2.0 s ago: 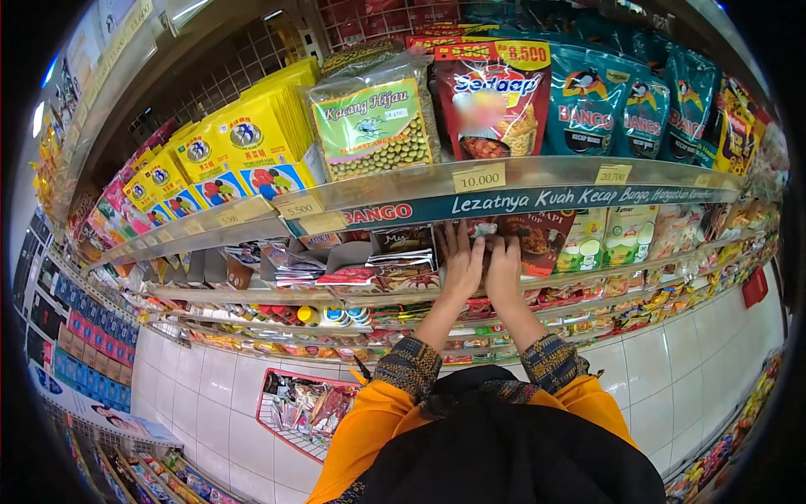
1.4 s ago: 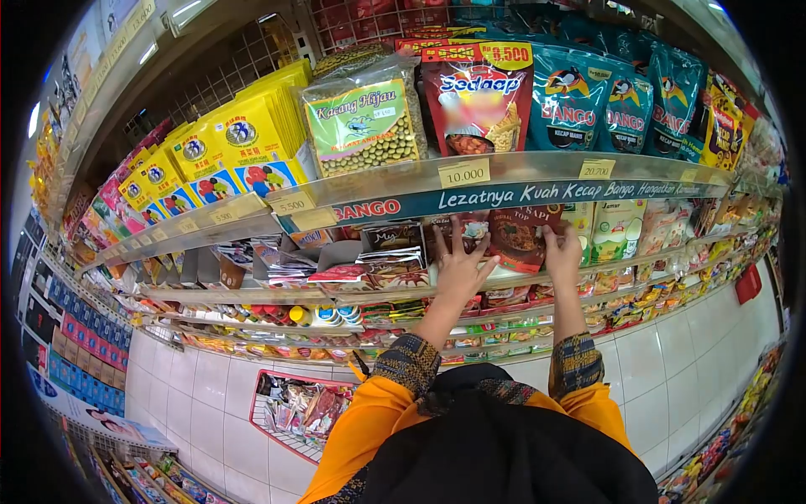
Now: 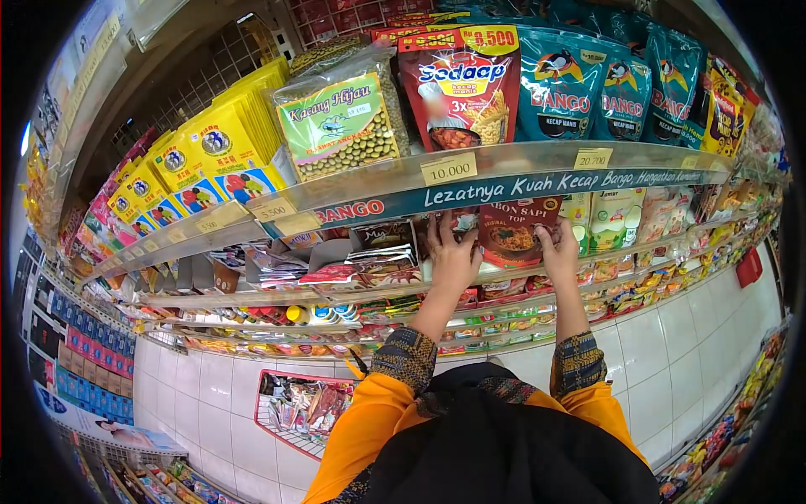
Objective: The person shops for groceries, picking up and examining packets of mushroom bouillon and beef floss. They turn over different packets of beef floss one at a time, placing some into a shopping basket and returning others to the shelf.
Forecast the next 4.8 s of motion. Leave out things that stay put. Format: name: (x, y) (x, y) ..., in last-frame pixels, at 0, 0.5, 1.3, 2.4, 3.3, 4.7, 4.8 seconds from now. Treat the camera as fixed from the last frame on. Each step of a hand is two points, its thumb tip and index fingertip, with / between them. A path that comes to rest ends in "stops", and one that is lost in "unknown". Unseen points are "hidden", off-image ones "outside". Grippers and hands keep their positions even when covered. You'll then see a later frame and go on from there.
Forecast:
left hand: (476, 249)/(476, 233) (471, 240)/(471, 232) (463, 244)/(474, 220) (316, 391)/(312, 383) (316, 414)/(312, 411) (318, 426)/(315, 426) (325, 422)/(323, 419)
right hand: (541, 227)/(548, 219) (532, 245)/(544, 231) (534, 249)/(556, 232) (525, 257)/(551, 245) (556, 259)/(570, 246) (606, 410)/(617, 402) (606, 413)/(616, 406)

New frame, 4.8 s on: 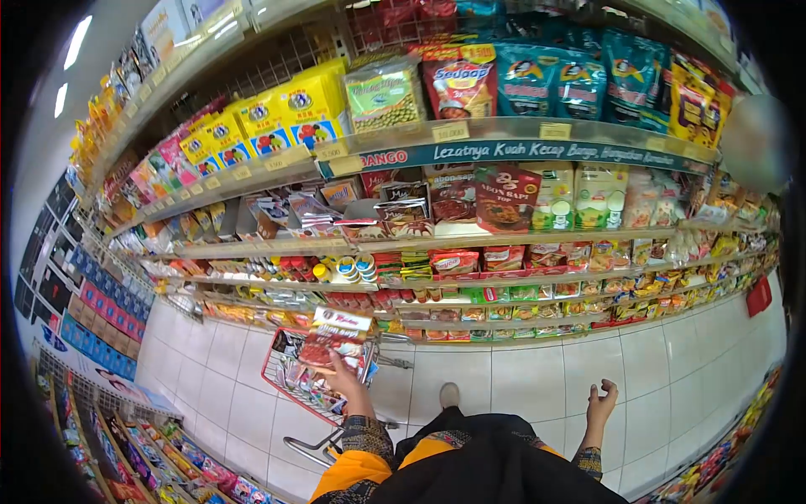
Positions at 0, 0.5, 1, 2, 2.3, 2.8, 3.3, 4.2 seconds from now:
white and red abon sapi beef floss packet: (334, 340) (466, 297) (488, 323) (509, 348) (503, 334) (469, 308) (459, 270) (449, 267)
left hand: (332, 352)/(330, 354) (432, 331)/(435, 320) (432, 345)/(433, 331) (472, 345)/(497, 333) (461, 337)/(481, 333) (437, 298)/(441, 293) (418, 284)/(422, 280) (437, 280)/(424, 265)
right hand: (594, 388)/(604, 382) (527, 379)/(525, 359) (499, 357)/(497, 330) (546, 357)/(552, 342) (531, 337)/(531, 331) (492, 288)/(494, 290) (489, 249)/(493, 262) (489, 265)/(487, 252)

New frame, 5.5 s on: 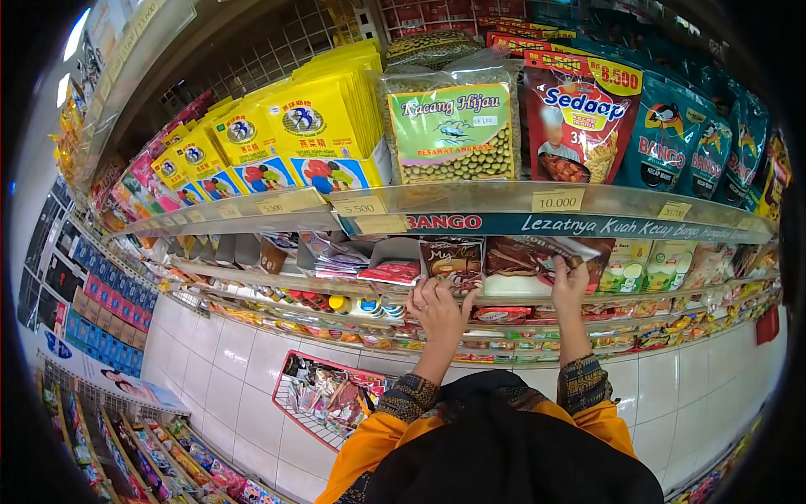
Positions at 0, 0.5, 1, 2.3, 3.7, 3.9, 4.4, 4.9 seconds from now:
dark red Abon Sapi Top beef floss pouch: (592, 262) (592, 262) (592, 262) (595, 263) (579, 263) stops
white and red abon sapi beef floss packet: (554, 256) (511, 257) (513, 257) (509, 260) (507, 258) (501, 254) (507, 255) (512, 256)
left hand: (475, 290)/(447, 283) (472, 290)/(443, 285) (478, 300)/(459, 287) (546, 270)/(537, 228) (536, 279)/(542, 258) (526, 269)/(534, 258) (517, 273)/(527, 267) (548, 288)/(543, 267)
right hand: (556, 258)/(559, 249) (536, 248)/(551, 238) (524, 257)/(554, 239) (615, 267)/(618, 263) (602, 278)/(605, 269) (599, 273)/(602, 268) (605, 272)/(608, 265) (604, 278)/(607, 273)

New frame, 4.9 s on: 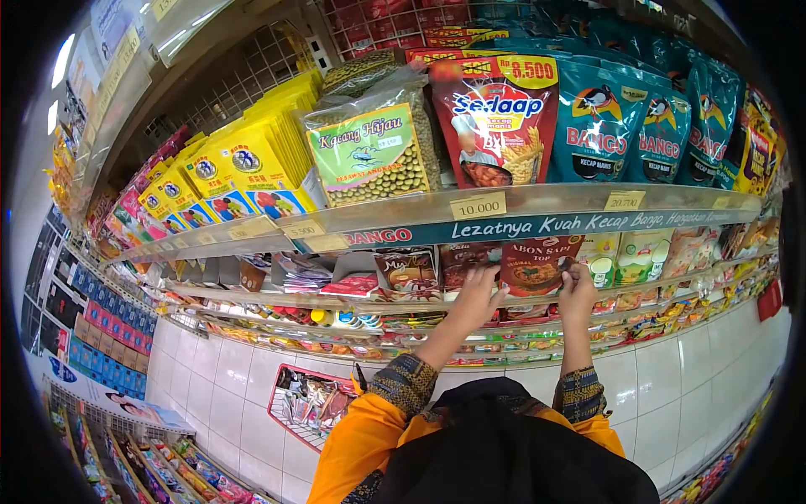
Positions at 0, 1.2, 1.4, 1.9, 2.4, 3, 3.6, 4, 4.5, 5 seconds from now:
dark red Abon Sapi Top beef floss pouch: (536, 265) (570, 258) (551, 258) stops
left hand: (506, 290)/(499, 270) (506, 296)/(478, 270) (506, 296)/(476, 271) (504, 301)/(480, 277) (495, 309)/(467, 282) (462, 342)/(460, 314) (289, 406)/(285, 405) (330, 417)/(322, 414) (346, 392)/(338, 385) (358, 418)/(350, 409)
right hand: (568, 275)/(571, 270) (585, 265)/(590, 276) (571, 263)/(578, 271) (556, 281)/(571, 265) (488, 277)/(493, 269) (470, 275)/(477, 265) (479, 303)/(488, 298) (526, 363)/(531, 353) (562, 443)/(569, 435) (555, 411)/(560, 404)

